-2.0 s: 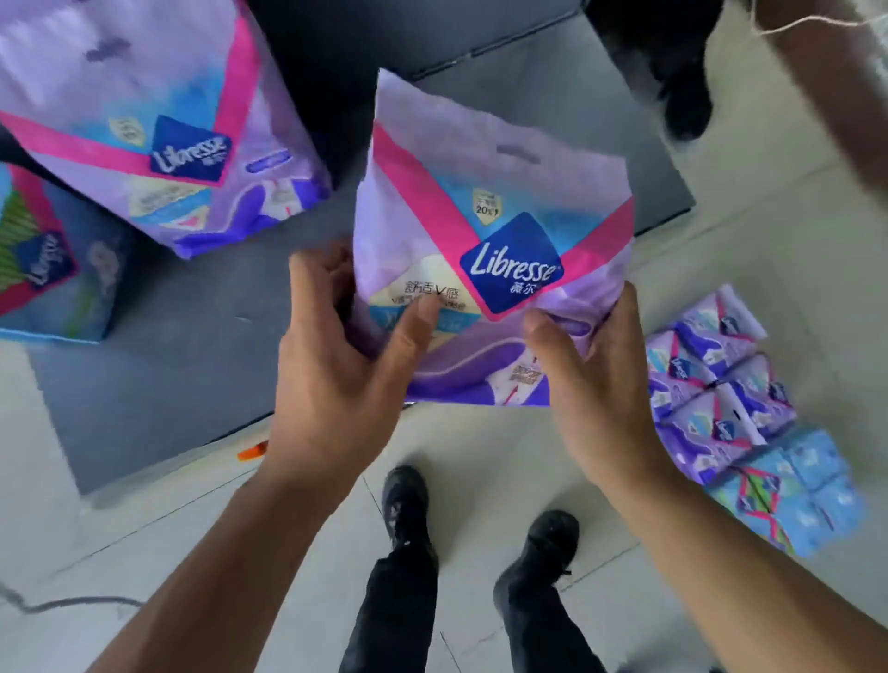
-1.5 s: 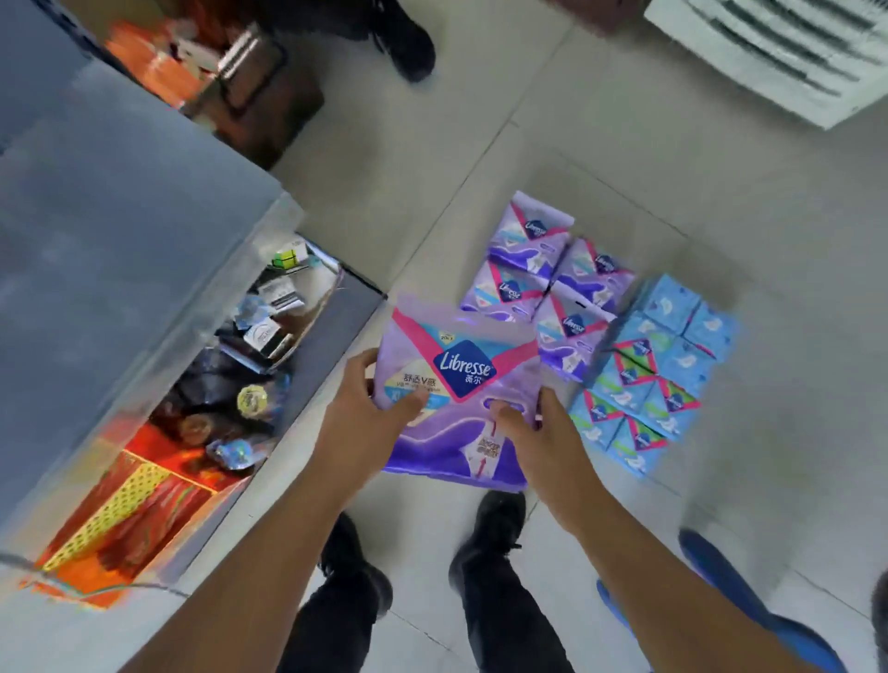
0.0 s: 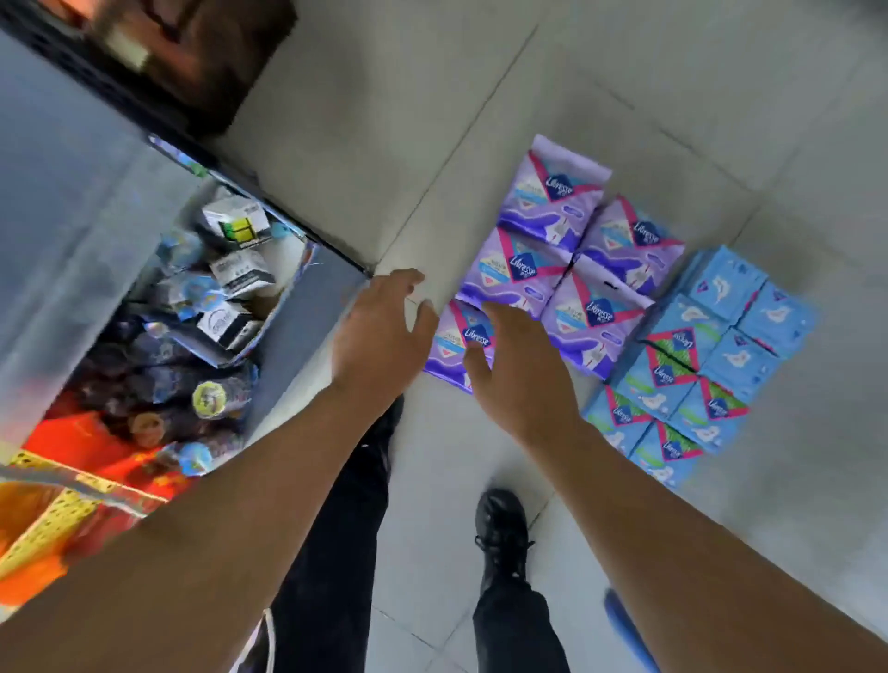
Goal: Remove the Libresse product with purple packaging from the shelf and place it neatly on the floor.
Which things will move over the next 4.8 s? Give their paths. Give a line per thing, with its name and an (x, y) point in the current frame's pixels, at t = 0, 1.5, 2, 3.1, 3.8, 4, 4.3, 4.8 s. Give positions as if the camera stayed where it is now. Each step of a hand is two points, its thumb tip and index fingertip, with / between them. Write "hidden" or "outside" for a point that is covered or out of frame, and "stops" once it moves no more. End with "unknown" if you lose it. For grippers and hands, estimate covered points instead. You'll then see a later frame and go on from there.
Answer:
purple Libresse pack: hidden outside outside (426, 434) (473, 338) (473, 336) (466, 339) (466, 339)
left hand: (423, 300)/(419, 276) outside outside (375, 430)/(362, 405) (453, 355)/(441, 320) (445, 348)/(427, 316) (391, 294)/(391, 278) outside
right hand: (472, 343)/(485, 305) outside outside (457, 467)/(480, 469) (481, 368)/(486, 364) (488, 367)/(497, 361) (459, 330)/(466, 303) outside

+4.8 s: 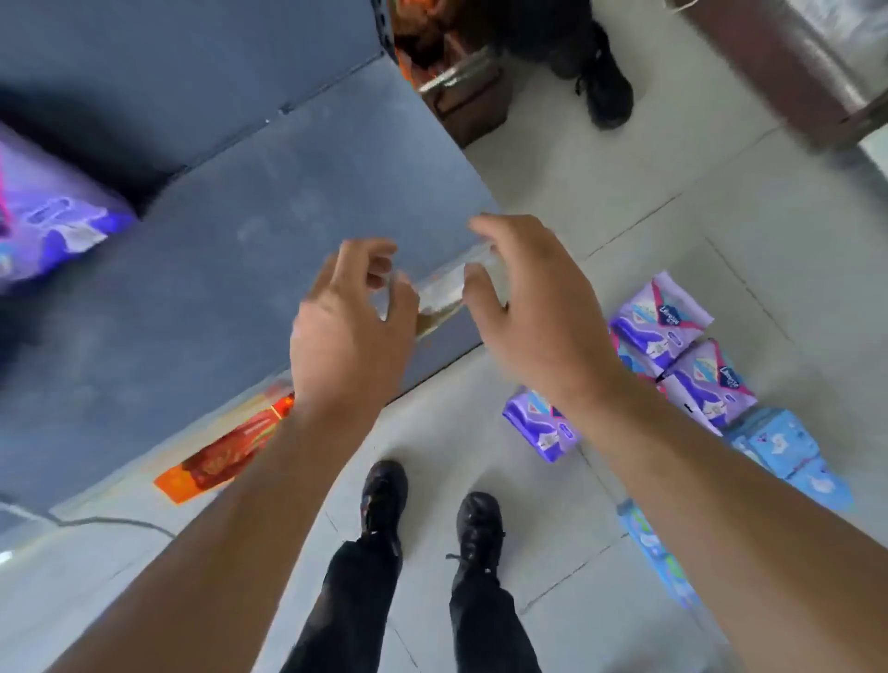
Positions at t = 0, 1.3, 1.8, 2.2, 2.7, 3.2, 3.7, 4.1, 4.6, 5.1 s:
purple Libresse pack: (49, 208) outside (359, 417) (548, 601) (635, 633) (653, 545) (608, 482) (604, 471) (596, 464) (596, 464)
left hand: (396, 270)/(394, 245) outside (286, 428)/(271, 375) (503, 590)/(500, 533) (625, 628)/(618, 578) (645, 534)/(634, 498) (604, 471)/(598, 463) (605, 463)/(597, 454) (744, 437)/(728, 398) (363, 506)/(309, 412)
right hand: (474, 267)/(476, 224) (35, 242)/(52, 204) (404, 457)/(436, 453) (602, 662)/(621, 651) outside (708, 591)/(715, 594) (634, 505)/(634, 505) (628, 494)/(628, 493) (795, 485)/(796, 456) (541, 492)/(539, 381)

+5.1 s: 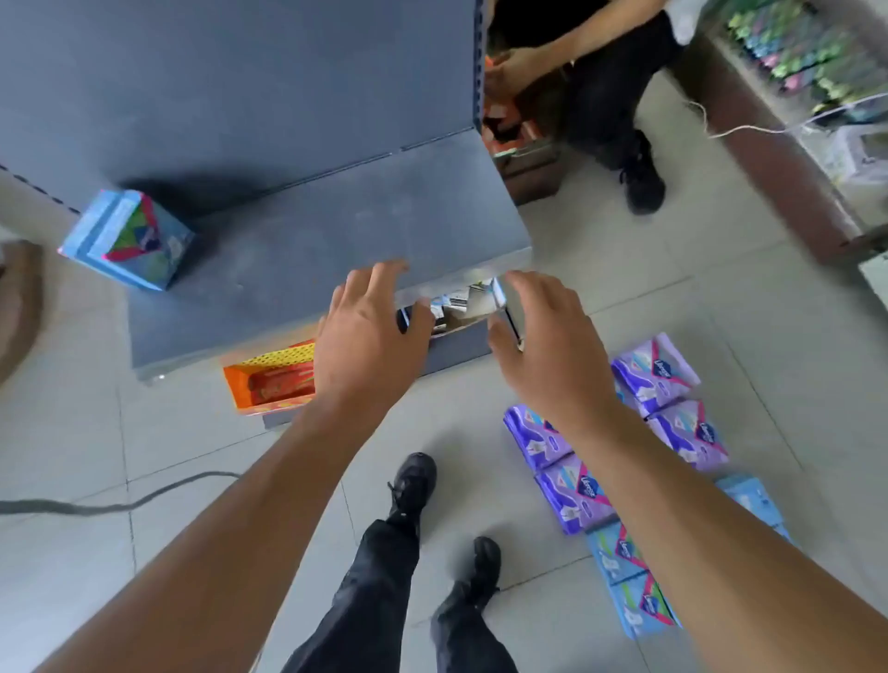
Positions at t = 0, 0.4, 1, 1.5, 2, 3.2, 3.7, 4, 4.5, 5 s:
blue Libresse box: (143, 243) (143, 243) (143, 243) (126, 244) (189, 282) (637, 623) (651, 589) (632, 566) (646, 598) (655, 611)
blue Libresse box: (94, 233) (94, 233) (94, 233) (89, 215) hidden hidden hidden hidden (616, 553) (616, 553)
left hand: (419, 297)/(406, 259) (138, 320)/(100, 295) (100, 293)/(41, 274) (118, 256)/(82, 248) (162, 273)/(187, 266) (631, 604)/(628, 583) (654, 569)/(656, 567) (632, 551)/(631, 547) (643, 584)/(641, 567) (648, 590)/(646, 583)
right hand: (496, 319)/(508, 280) (229, 305)/(235, 256) (135, 260)/(143, 224) (138, 249)/(144, 241) (193, 280)/(207, 265) (661, 647)/(664, 641) (670, 610)/(669, 607) (645, 583)/(644, 581) (655, 613)/(657, 617) (666, 635)/(668, 637)

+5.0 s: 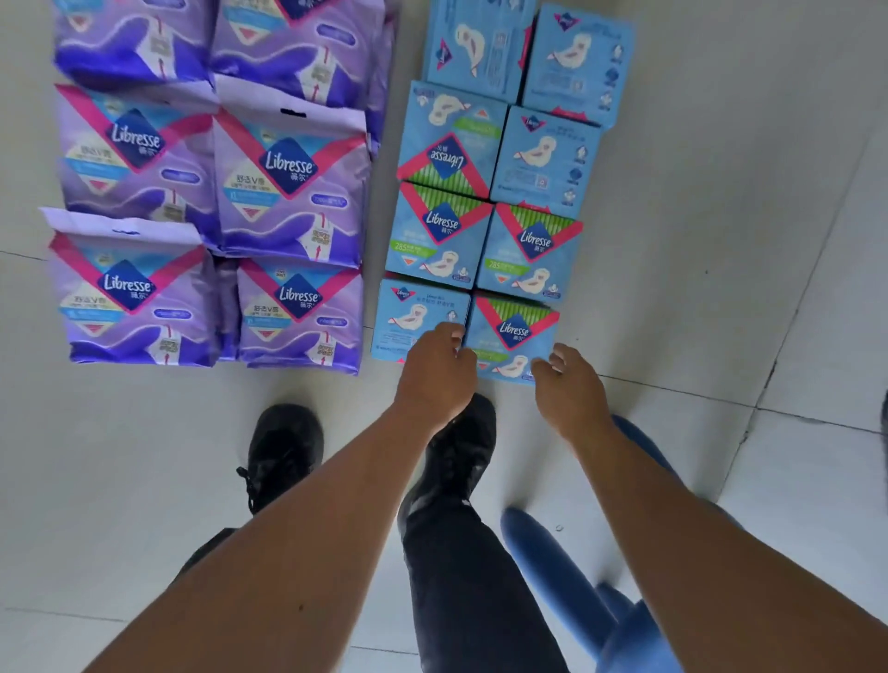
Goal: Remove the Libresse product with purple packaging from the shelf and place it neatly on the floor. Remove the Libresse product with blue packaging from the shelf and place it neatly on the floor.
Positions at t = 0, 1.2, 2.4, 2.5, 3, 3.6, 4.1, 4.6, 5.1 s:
purple Libresse pack: (135, 291) (135, 291) (135, 291) (141, 293) (179, 279) outside hidden hidden hidden

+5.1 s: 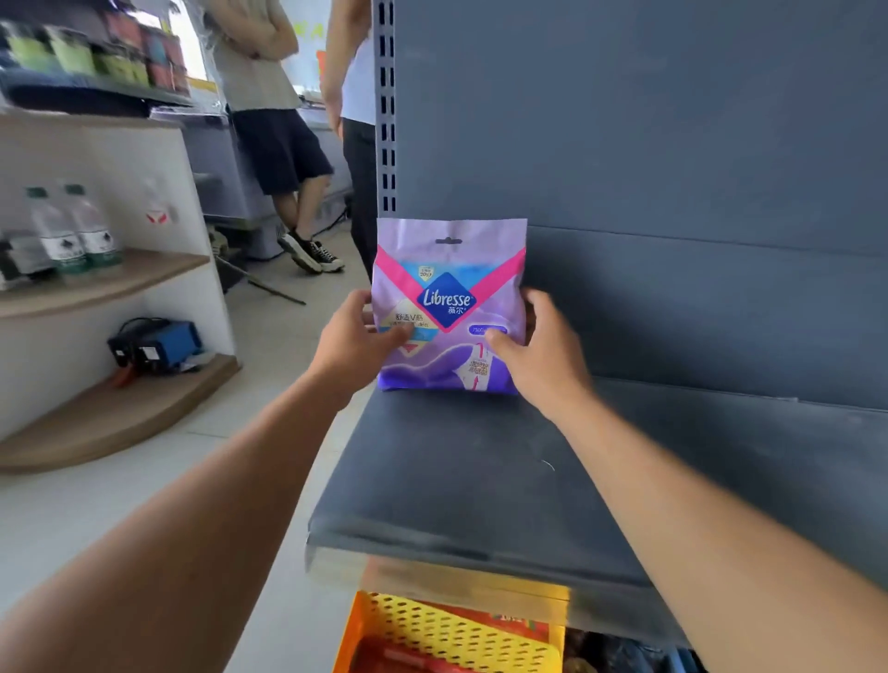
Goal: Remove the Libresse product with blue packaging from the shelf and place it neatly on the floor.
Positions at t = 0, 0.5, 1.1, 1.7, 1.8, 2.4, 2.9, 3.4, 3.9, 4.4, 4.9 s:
purple Libresse pack with folded top: outside outside outside outside outside outside outside outside outside outside (541, 361)
left hand: (412, 326)/(392, 307) (409, 326)/(382, 303) (410, 327)/(383, 301) (402, 303)/(362, 267) (417, 297)/(393, 261) outside outside outside outside outside (478, 369)/(452, 347)
right hand: (487, 326)/(513, 299) (482, 330)/(508, 310) (479, 328)/(503, 306) (490, 319)/(528, 290) (518, 317)/(550, 284) outside outside outside outside outside (584, 376)/(597, 346)

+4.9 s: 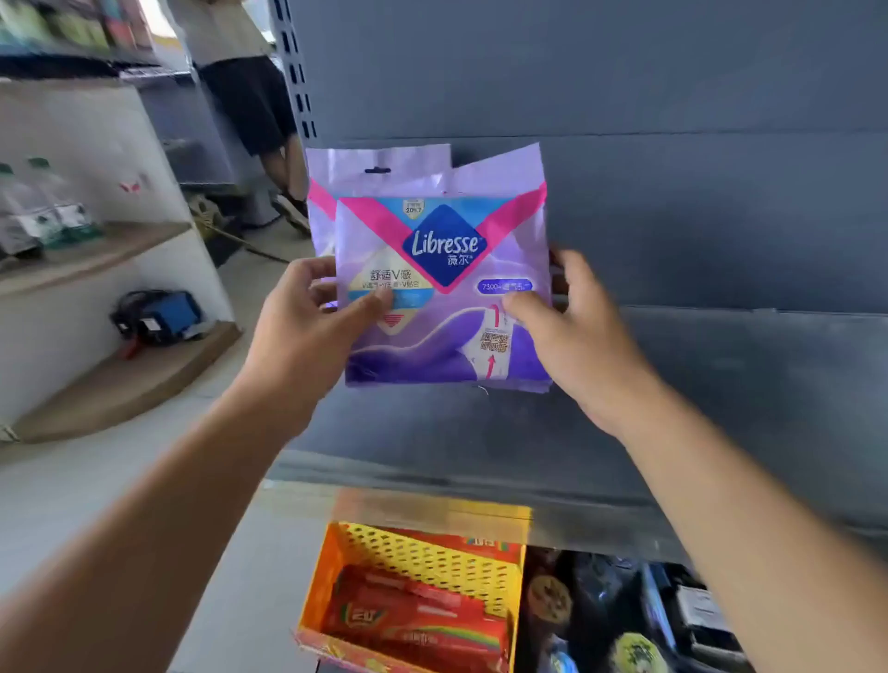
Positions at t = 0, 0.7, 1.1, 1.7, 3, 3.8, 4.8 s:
purple Libresse pack with folded top: (444, 275) (385, 262) (386, 258) (372, 277) stops
left hand: (387, 292)/(360, 271) (331, 282)/(307, 255) (321, 278)/(281, 243) outside unknown
right hand: (504, 290)/(522, 258) (416, 277)/(439, 255) (415, 279)/(448, 251) outside unknown

